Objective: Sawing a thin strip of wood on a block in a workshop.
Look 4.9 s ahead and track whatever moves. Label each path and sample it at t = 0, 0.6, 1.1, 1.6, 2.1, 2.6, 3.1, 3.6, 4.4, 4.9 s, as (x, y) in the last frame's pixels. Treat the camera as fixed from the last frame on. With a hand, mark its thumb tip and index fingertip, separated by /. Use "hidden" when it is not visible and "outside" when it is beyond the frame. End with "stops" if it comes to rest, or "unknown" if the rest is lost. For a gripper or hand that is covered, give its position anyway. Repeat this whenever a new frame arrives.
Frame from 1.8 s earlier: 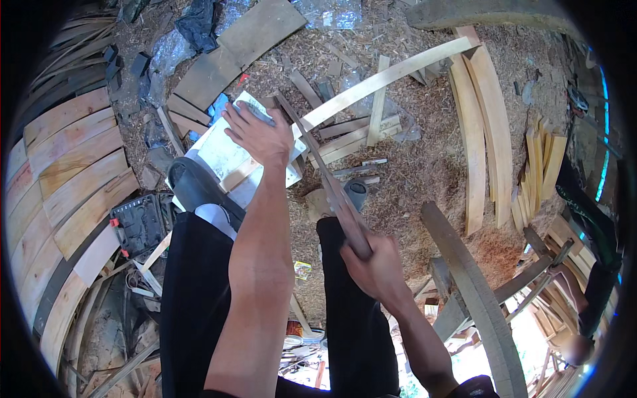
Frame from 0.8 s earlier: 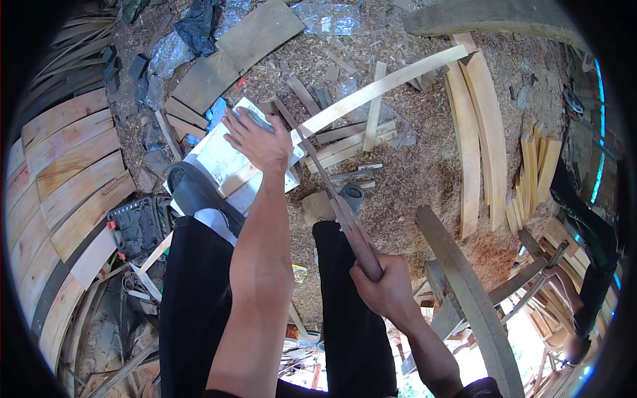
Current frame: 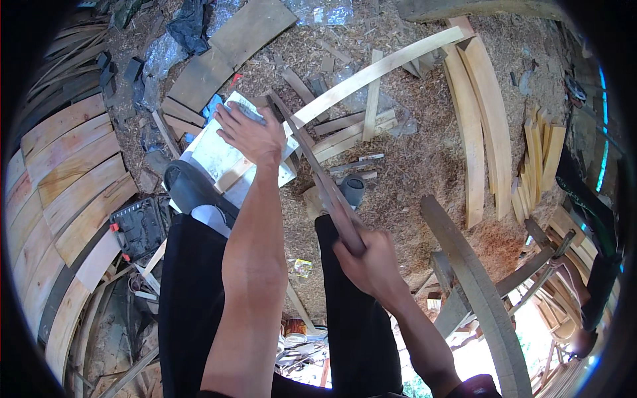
hand saw with wooden handle: (320, 174) (284, 113) (328, 176) (290, 121) (314, 159) (292, 126) (321, 171) (294, 131) (292, 125) (315, 165)
right hand: (340, 239)/(347, 238) (287, 138)/(303, 143) (344, 241)/(353, 240) (297, 162)/(313, 170) (329, 218)/(341, 224) (301, 169)/(314, 179) (340, 229)/(353, 237) (305, 174)/(319, 180) (304, 165)/(317, 174) (334, 222)/(343, 224)

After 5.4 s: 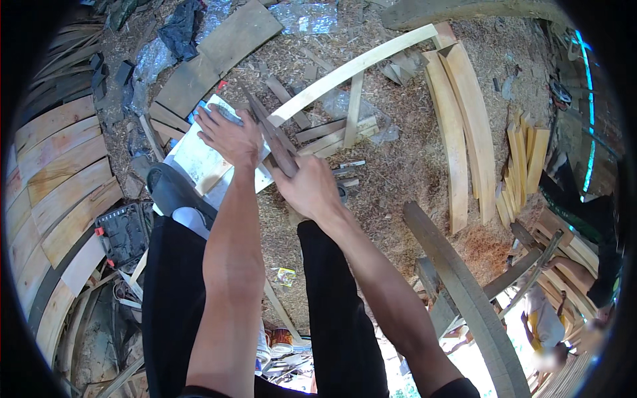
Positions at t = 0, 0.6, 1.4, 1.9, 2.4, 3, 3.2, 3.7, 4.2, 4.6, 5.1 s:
hand saw with wooden handle: (268, 131) (262, 118) (294, 173) (256, 112) (302, 187) (259, 119) (270, 137) (293, 167) (268, 123) (300, 181) (262, 125)
right hand: (277, 176)/(290, 181) (268, 151)/(284, 155) (313, 230)/(324, 237) (256, 139)/(273, 142) (324, 252)/(333, 256) (261, 151)/(280, 160) (283, 179)/(299, 191) (313, 225)/(325, 233) (275, 161)/(290, 170) (327, 248)/(335, 247) (270, 158)/(286, 166)

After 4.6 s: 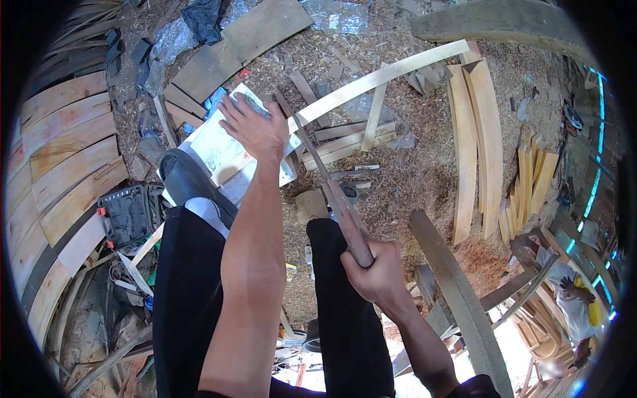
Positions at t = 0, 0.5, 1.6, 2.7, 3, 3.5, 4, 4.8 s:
hand saw with wooden handle: (327, 184) (292, 121) (290, 118) (292, 124) (330, 181) (299, 125) (304, 140) (297, 133)
long thin pale wood strip: (303, 118) (306, 114) (306, 112) (304, 111) (303, 114) (309, 110) (301, 115) (298, 103)
right hand: (348, 253)/(355, 253) (298, 156)/(312, 166) (296, 153)/(309, 163) (299, 157)/(310, 165) (348, 243)/(357, 250) (309, 159)/(323, 171) (317, 184)/(332, 197) (309, 172)/(323, 175)

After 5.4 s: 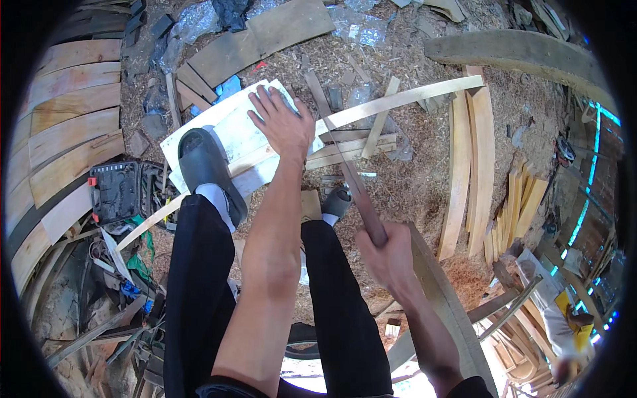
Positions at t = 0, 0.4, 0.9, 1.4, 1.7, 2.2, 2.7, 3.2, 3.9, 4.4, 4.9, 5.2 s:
hand saw with wooden handle: (347, 171) (337, 149) (329, 141) (341, 138) (370, 108) (362, 120) (352, 124) (352, 122) (338, 133) (331, 120) (328, 118) (320, 124)
long thin pale wood strip: (320, 126) (324, 127) (315, 112) (315, 119) (317, 113) (315, 108) (312, 104) (309, 110) (306, 107) stops
left hand: (298, 101)/(270, 88) (299, 101)/(272, 88) (286, 99)/(265, 84) (292, 108)/(285, 90) (306, 113)/(296, 96) (319, 118)/(311, 104) (311, 115)/(304, 102) (315, 119)/(308, 104) (314, 115)/(307, 102) stops
right hand: (360, 229)/(368, 243) (344, 195)/(354, 209) (340, 189)/(345, 187) (358, 187)/(366, 194) (371, 162)/(376, 176) (368, 170)/(375, 181) (357, 169)/(365, 181) (355, 177)/(359, 192) (344, 183)/(347, 186) (352, 164)/(347, 182) (346, 161)/(345, 180) (332, 166)/(336, 181)

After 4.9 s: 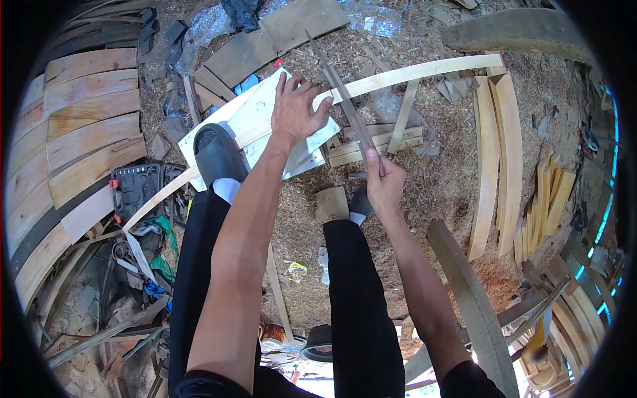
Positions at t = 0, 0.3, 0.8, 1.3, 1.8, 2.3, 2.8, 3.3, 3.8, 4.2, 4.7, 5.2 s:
hand saw with wooden handle: (347, 107) (339, 113) (343, 128) (351, 135) (344, 128) (342, 103) (341, 102) (340, 104) (340, 100) (341, 104) (339, 97) (343, 111)
right hand: (369, 151)/(370, 173) (354, 157)/(360, 174) (356, 166)/(360, 180) (358, 166)/(358, 173) (356, 162)/(356, 169) (355, 148)/(356, 161) (351, 142)/(354, 150) (348, 142)/(352, 144) (347, 138)/(353, 151) (354, 145)/(358, 168) (356, 141)/(357, 159) (357, 154)/(359, 165)

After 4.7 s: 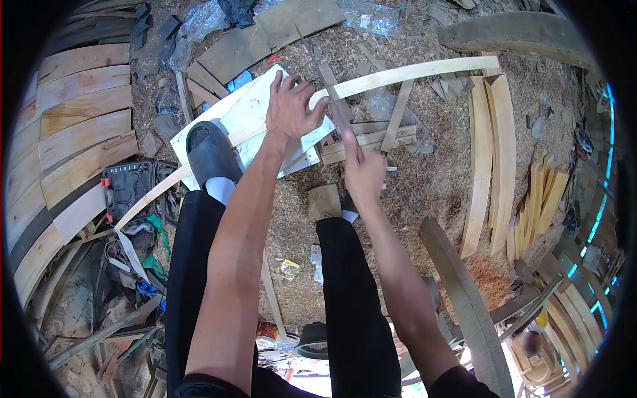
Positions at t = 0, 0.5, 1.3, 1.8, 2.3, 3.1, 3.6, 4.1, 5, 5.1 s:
hand saw with wooden handle: (331, 97) (335, 111) (346, 155) (341, 142) (335, 119) (351, 161) (352, 160) (334, 109) (350, 159) (344, 140)
left hand: (325, 101)/(314, 94) (326, 100)/(315, 92) (324, 103)/(313, 93) (319, 101)/(311, 95) (319, 99)/(313, 93) (320, 100)/(313, 94) (320, 99)/(312, 94) (319, 98)/(311, 93) (297, 80)/(270, 62) (297, 78)/(264, 62)
right hand: (347, 141)/(348, 158) (349, 154)/(350, 165) (354, 187)/(355, 195) (351, 179)/(354, 190) (345, 161)/(348, 169) (362, 204)/(359, 209) (360, 204)/(360, 206) (343, 146)/(346, 157) (360, 201)/(360, 205) (352, 179)/(353, 183)

